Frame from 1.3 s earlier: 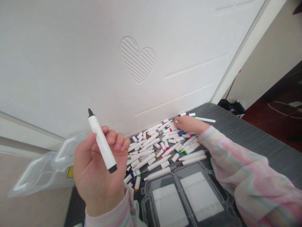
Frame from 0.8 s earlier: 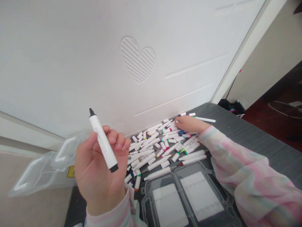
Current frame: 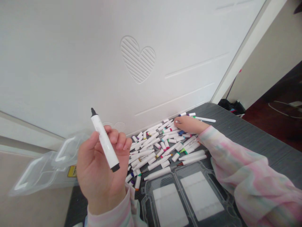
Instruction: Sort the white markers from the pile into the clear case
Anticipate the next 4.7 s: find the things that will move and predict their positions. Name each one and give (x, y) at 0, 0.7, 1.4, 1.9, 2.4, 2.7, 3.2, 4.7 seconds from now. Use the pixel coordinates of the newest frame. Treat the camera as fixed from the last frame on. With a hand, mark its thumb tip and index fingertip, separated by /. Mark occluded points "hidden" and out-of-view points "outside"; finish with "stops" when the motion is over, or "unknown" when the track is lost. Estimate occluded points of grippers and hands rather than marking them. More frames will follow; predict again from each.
right hand: (176, 123)/(177, 126) (176, 123)/(175, 125) (181, 121)/(177, 123) (177, 128)/(176, 127) (175, 133)/(175, 130) (175, 133)/(175, 130) (175, 135)/(174, 132) (179, 128)/(173, 126)

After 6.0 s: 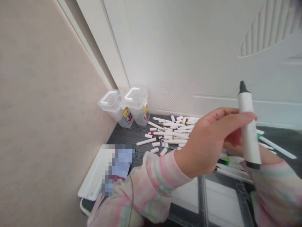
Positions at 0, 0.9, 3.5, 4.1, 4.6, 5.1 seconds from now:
white marker with black tip: (249, 129) (252, 119) hidden hidden hidden outside
left hand: (255, 112)/(253, 123) (254, 124)/(259, 121) (179, 141)/(184, 130) (178, 130)/(181, 126) (177, 128)/(179, 118) (170, 128)/(168, 125)

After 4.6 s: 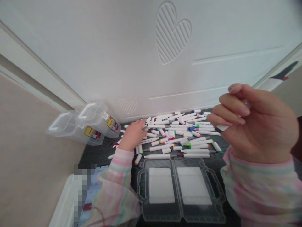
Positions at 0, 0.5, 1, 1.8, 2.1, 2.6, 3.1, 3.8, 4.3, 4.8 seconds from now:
white marker with black tip: (250, 101) (241, 104) (240, 105) (236, 105) (235, 106) (234, 105) (232, 106) (230, 106) (227, 107) (226, 107)
white marker cap: hidden hidden hidden hidden hidden (157, 132) (146, 121) (158, 126) hidden hidden
left hand: (145, 132)/(146, 121) (138, 134)/(137, 131) (144, 137)/(144, 139) (145, 137)/(144, 139) (146, 138)/(144, 139) (158, 135)/(158, 135) (146, 119)/(148, 120) (158, 130)/(159, 125) (153, 138)/(154, 138) (164, 140)/(164, 142)
right hand: (235, 89)/(239, 94) (228, 93)/(230, 99) (227, 92)/(231, 99) (224, 93)/(224, 101) (226, 94)/(227, 101) (223, 94)/(225, 101) (220, 95)/(222, 102) (218, 96)/(220, 103) (214, 97)/(217, 104) (214, 96)/(216, 106)

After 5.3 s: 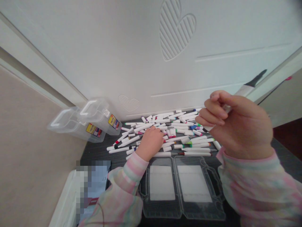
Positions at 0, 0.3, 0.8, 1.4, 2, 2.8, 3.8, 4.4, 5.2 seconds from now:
white marker with black tip: (230, 105) (228, 105) (229, 106) (228, 106) (230, 106) (227, 107) (257, 108) (198, 146) (191, 154)
white cap with yellow end: hidden hidden (162, 135) (165, 129) (165, 134) hidden hidden hidden hidden
left hand: (164, 139)/(162, 141) (164, 140)/(162, 141) (165, 136)/(164, 136) (164, 130)/(165, 134) (166, 137)/(164, 139) (167, 137)/(166, 150) (152, 141)/(154, 142) (165, 160)/(169, 159) (164, 160)/(167, 157)
right hand: (217, 93)/(218, 104) (215, 93)/(217, 106) (217, 95)/(219, 105) (215, 96)/(218, 105) (217, 95)/(220, 104) (215, 96)/(217, 105) (239, 94)/(242, 104) (190, 144)/(192, 144) (187, 149)/(189, 148)

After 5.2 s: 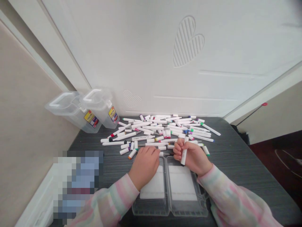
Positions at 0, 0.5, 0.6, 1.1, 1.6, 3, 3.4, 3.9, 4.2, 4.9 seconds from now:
white marker with black tip: (184, 153) (186, 163) (183, 168) stops
left hand: (158, 158)/(161, 155) (158, 157)/(160, 153) (158, 157)/(160, 153) (158, 157)/(159, 153) (157, 156)/(159, 149) (158, 156)/(159, 152) (158, 156)/(159, 152) (149, 147)/(150, 143) (127, 140)/(129, 139) (134, 146)/(133, 145)
right hand: (181, 148)/(183, 147) (183, 169)/(182, 169) (183, 178)/(180, 180) (180, 176)/(177, 178) (177, 175)/(176, 176) (173, 173)/(173, 174) stops

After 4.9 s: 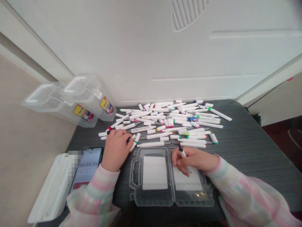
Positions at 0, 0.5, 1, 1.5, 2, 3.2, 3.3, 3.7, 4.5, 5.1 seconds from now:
white marker with black tip: (185, 160) (184, 159) (185, 160) (184, 158) (182, 159) (182, 172) (181, 172) (179, 175) (182, 177) (184, 172)
white cap with black end: hidden (135, 136) (145, 144) (153, 151) (161, 155) (164, 164) (164, 164) (164, 166) (174, 169) (175, 163)
left hand: (133, 138)/(132, 137) (137, 137)/(137, 136) (145, 142)/(146, 138) (156, 151)/(152, 146) (162, 156)/(160, 153) (168, 170)/(168, 155) (168, 171)/(167, 153) (168, 174)/(169, 158) (168, 172)/(176, 166) (168, 177)/(175, 160)
right hand: (176, 165)/(176, 166) (176, 165)/(176, 167) (176, 165)/(175, 166) (175, 161)/(175, 165) (178, 150)/(169, 161) (175, 167)/(168, 172) (175, 169)/(167, 173) (172, 170)/(163, 171) (176, 158)/(180, 183) (176, 159)/(188, 180)

